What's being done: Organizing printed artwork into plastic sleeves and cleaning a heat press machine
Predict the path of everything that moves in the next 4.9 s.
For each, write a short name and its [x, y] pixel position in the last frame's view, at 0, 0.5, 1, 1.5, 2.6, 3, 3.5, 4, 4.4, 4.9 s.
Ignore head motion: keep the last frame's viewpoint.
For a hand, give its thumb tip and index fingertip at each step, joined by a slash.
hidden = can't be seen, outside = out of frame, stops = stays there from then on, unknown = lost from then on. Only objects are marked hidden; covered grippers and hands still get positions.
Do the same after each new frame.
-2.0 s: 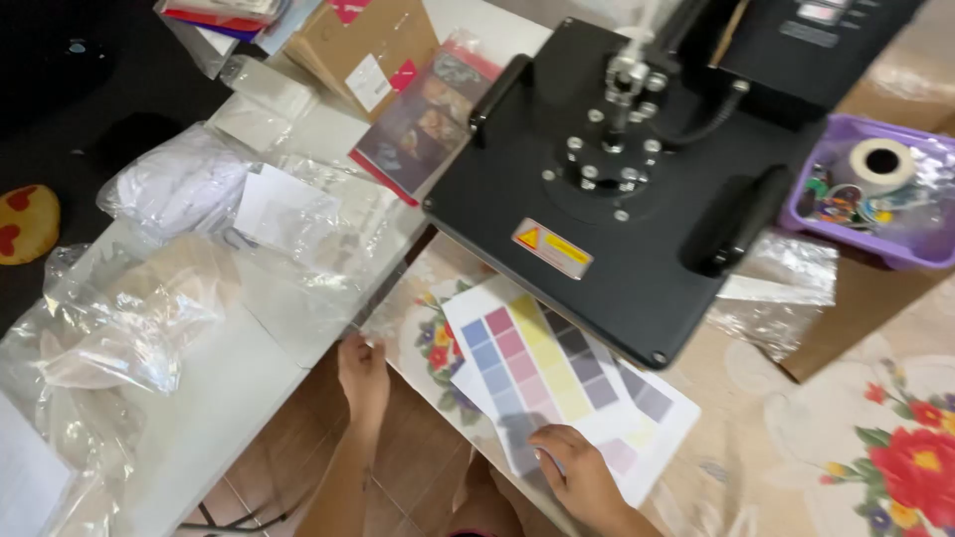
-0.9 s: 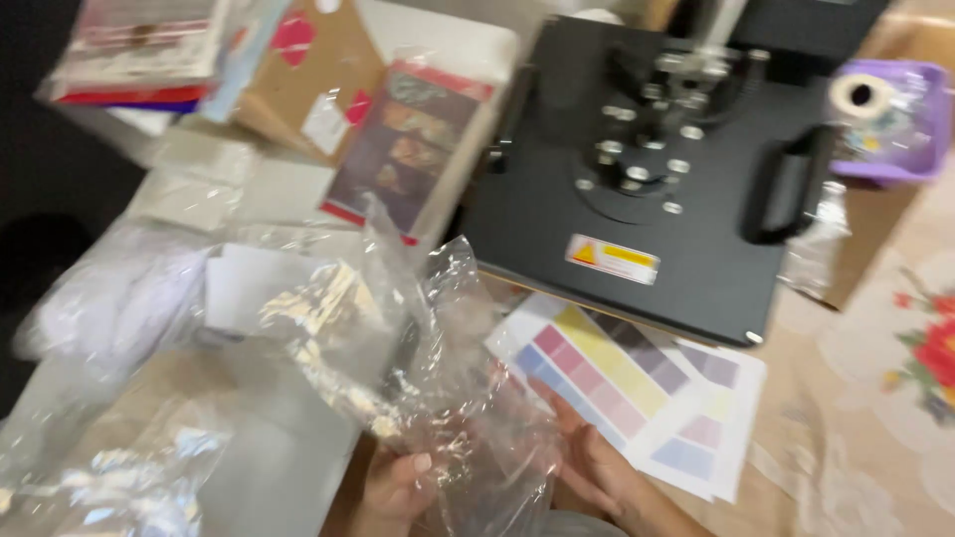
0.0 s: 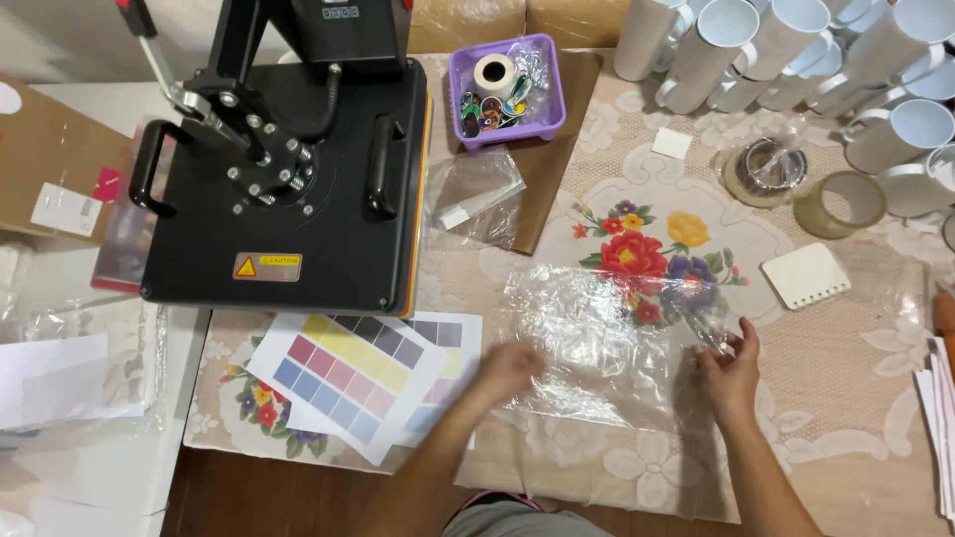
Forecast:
large clear plastic bag: [612, 346] [605, 352] [605, 352] [598, 342] [660, 335] [656, 346] [638, 349] [660, 334] [672, 311] [713, 326]
crinkled clear plastic bag: [612, 346] [605, 354] [605, 354] [614, 341] [704, 327] [821, 362] outside outside outside [950, 359]
small clear bag with white label: [477, 198] [476, 201] [688, 349] [761, 417] [738, 388] [793, 419] [888, 410] [896, 413] [898, 417] [896, 405]
left hand: [547, 367]/[543, 367] [491, 252]/[493, 208] [650, 352]/[667, 327] [526, 342]/[486, 321] [727, 433]/[762, 424] [714, 485]/[735, 426] [590, 421]/[643, 398] [660, 382]/[639, 392] [662, 347]/[651, 334] [677, 276]/[672, 274]
right hand: [700, 349]/[750, 319] [725, 362]/[772, 354] [709, 366]/[672, 311] [746, 414]/[739, 407] [740, 383]/[705, 376] [802, 411]/[801, 388] [920, 413]/[937, 396] [938, 410]/[954, 395] [929, 411]/[940, 393] [942, 401]/outside

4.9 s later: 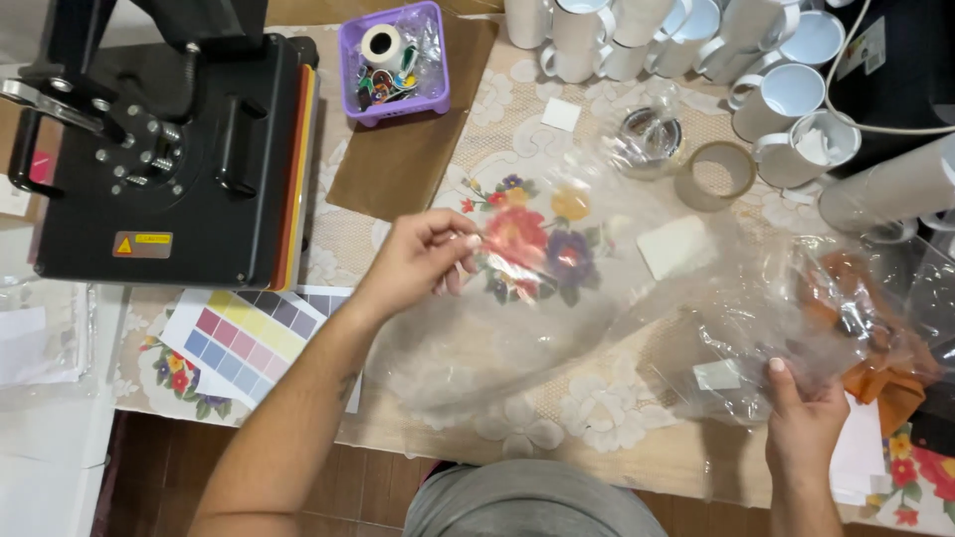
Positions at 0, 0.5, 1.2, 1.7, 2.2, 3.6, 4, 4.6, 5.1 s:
large clear plastic bag: [522, 291] [516, 317] [498, 297] [504, 295] [517, 305] [517, 329] [483, 266] [516, 292] [511, 289]
crinkled clear plastic bag: [798, 321] [758, 317] [633, 268] [733, 297] [614, 435] [496, 332] [462, 266] [470, 272] [470, 272]
small clear bag with white label: [716, 365] [696, 369] [604, 340] [674, 353] [600, 423] [483, 320] [455, 266] hidden hidden
large clear plastic sleeve: [922, 291] [922, 291] [922, 291] [922, 291] [922, 291] [922, 291] [922, 291] outside outside
left hand: [478, 242]/[479, 241] [457, 282]/[455, 286] [538, 374]/[531, 335] [499, 393]/[506, 389] [550, 363]/[564, 359] [588, 412]/[643, 381] [512, 367]/[550, 310] [517, 391]/[567, 335] [513, 391]/[560, 344]
right hand: [775, 362]/[793, 351] [746, 365]/[760, 356] [634, 323]/[644, 293] [717, 352]/[734, 336] [637, 439]/[637, 429] [530, 299]/[521, 263] [514, 303]/[501, 274] [871, 333]/outside outside

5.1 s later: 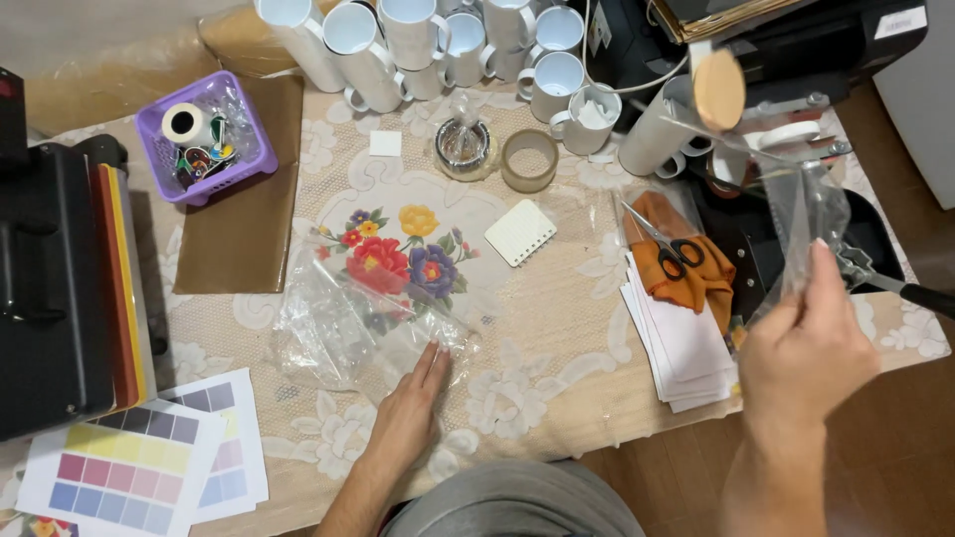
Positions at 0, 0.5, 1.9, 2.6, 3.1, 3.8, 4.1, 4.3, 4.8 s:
large clear plastic bag: [370, 321] [345, 357] [345, 357] [345, 357] [345, 357] [350, 324] [357, 332] [361, 327] [341, 329]
large clear plastic sleeve: [768, 201] [539, 309] [379, 317] [400, 283] [450, 375] [567, 379] [526, 396] [530, 387] [517, 383]
left hand: [414, 415]/[444, 354] [443, 358]/[463, 305] [312, 347]/[300, 346] [369, 362]/[373, 330] [382, 345]/[395, 329] [449, 377]/[451, 333] [436, 378]/[448, 359] [438, 388]/[462, 354] [430, 375]/[431, 335]
right hand: [803, 275]/[803, 246] [693, 300]/[676, 249] [471, 272]/[477, 265] [462, 297]/[460, 262] [488, 306]/[479, 297] [600, 377]/[591, 358] [558, 381]/[545, 359] [560, 375]/[543, 352] [550, 365]/[540, 348]

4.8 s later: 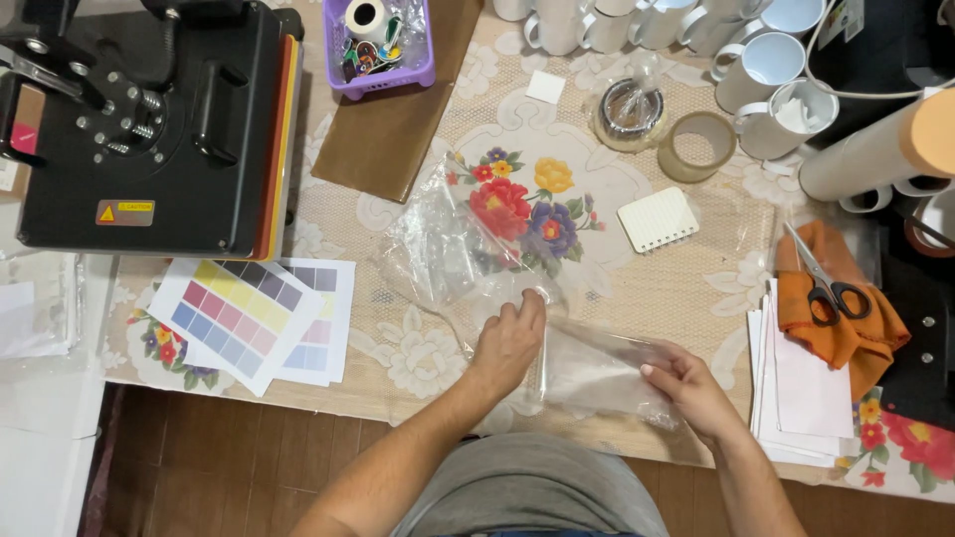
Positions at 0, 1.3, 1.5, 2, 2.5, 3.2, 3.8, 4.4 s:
large clear plastic bag: [470, 261] [466, 252] [467, 249] [474, 248] [463, 243] [452, 240] [470, 257] [507, 241]
large clear plastic sleeve: [604, 373] [461, 244] [461, 244] [461, 244] hidden hidden hidden hidden
small clear plastic wrapper: hidden outside outside outside [518, 314] hidden hidden hidden
narrow clear plastic sleeve: [749, 231] [749, 231] [749, 231] [749, 231] [749, 231] [749, 231] [727, 230] [634, 331]
left hand: [518, 334]/[534, 297] [492, 330]/[503, 324] [487, 332]/[514, 289] [495, 320]/[510, 265] [499, 312]/[514, 251] [483, 333]/[504, 272] [506, 354]/[536, 304] [527, 312]/[553, 251]
right hand: [643, 369]/[637, 348] [924, 54]/outside outside outside/[948, 15] [503, 304]/[502, 283] [447, 282]/[439, 262] [683, 222]/[693, 226] [547, 313]/[539, 291]

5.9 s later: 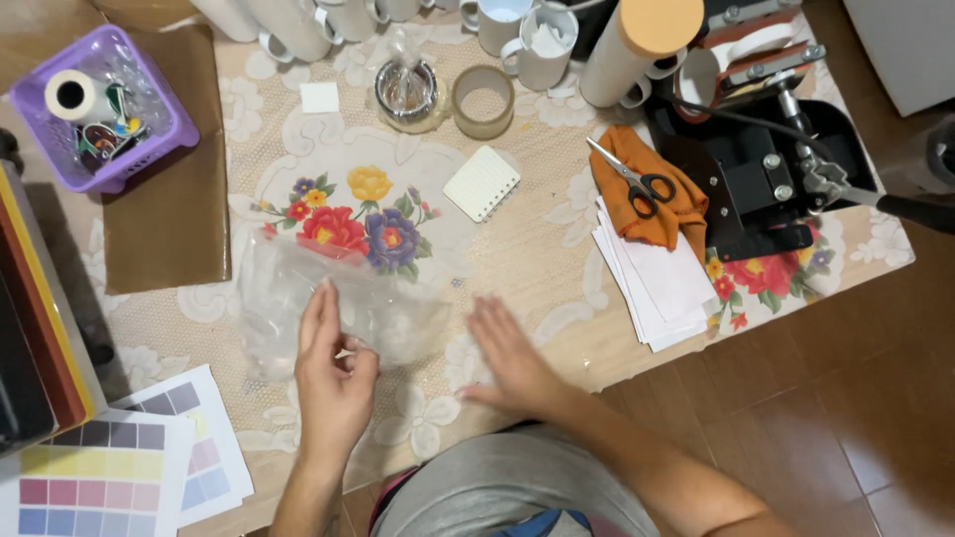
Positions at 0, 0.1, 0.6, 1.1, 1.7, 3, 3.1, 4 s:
large clear plastic bag: [340, 306] [340, 298] [306, 402] [414, 366] [430, 267] stops
color chart sheets: [112, 470] [112, 470] [112, 470] [112, 470] [169, 450] [336, 362] [339, 325] [299, 319]
left hand: [359, 352]/[332, 283] [349, 339]/[292, 281] [277, 510]/[249, 471] [265, 491]/[274, 497] [125, 520]/[131, 532] [273, 413]/[271, 398] [264, 397]/[261, 382] [259, 356]/[236, 344]
right hand: [460, 380]/[474, 306] [408, 406]/[416, 320] [351, 445]/[356, 461] [455, 329]/[441, 325] [205, 422]/[176, 395] [349, 370]/[355, 354] [351, 342]/[352, 329] [318, 335]/[328, 323]

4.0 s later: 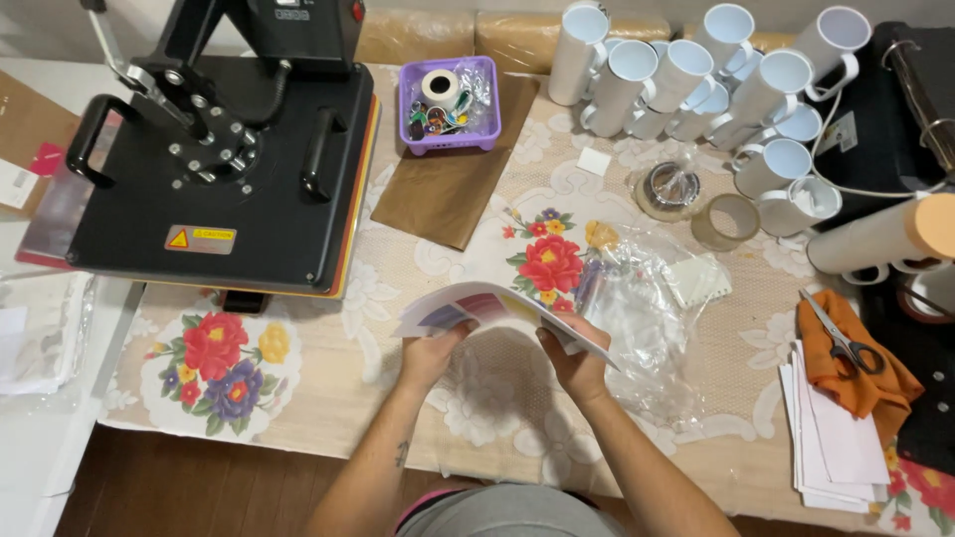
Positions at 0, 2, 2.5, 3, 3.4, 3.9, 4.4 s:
color chart sheets: [500, 313] [536, 309] stops
plastic bag of printed sheets: [42, 336] [22, 324] outside [132, 256] [489, 319] [484, 317] [481, 307]
white paper sheets: [13, 343] outside outside [79, 285] [512, 294] [594, 308] [569, 333]
left hand: [481, 324]/[466, 306] outside outside [57, 401]/[56, 402] [458, 344]/[463, 317] [446, 310]/[441, 277] [560, 336]/[556, 304]

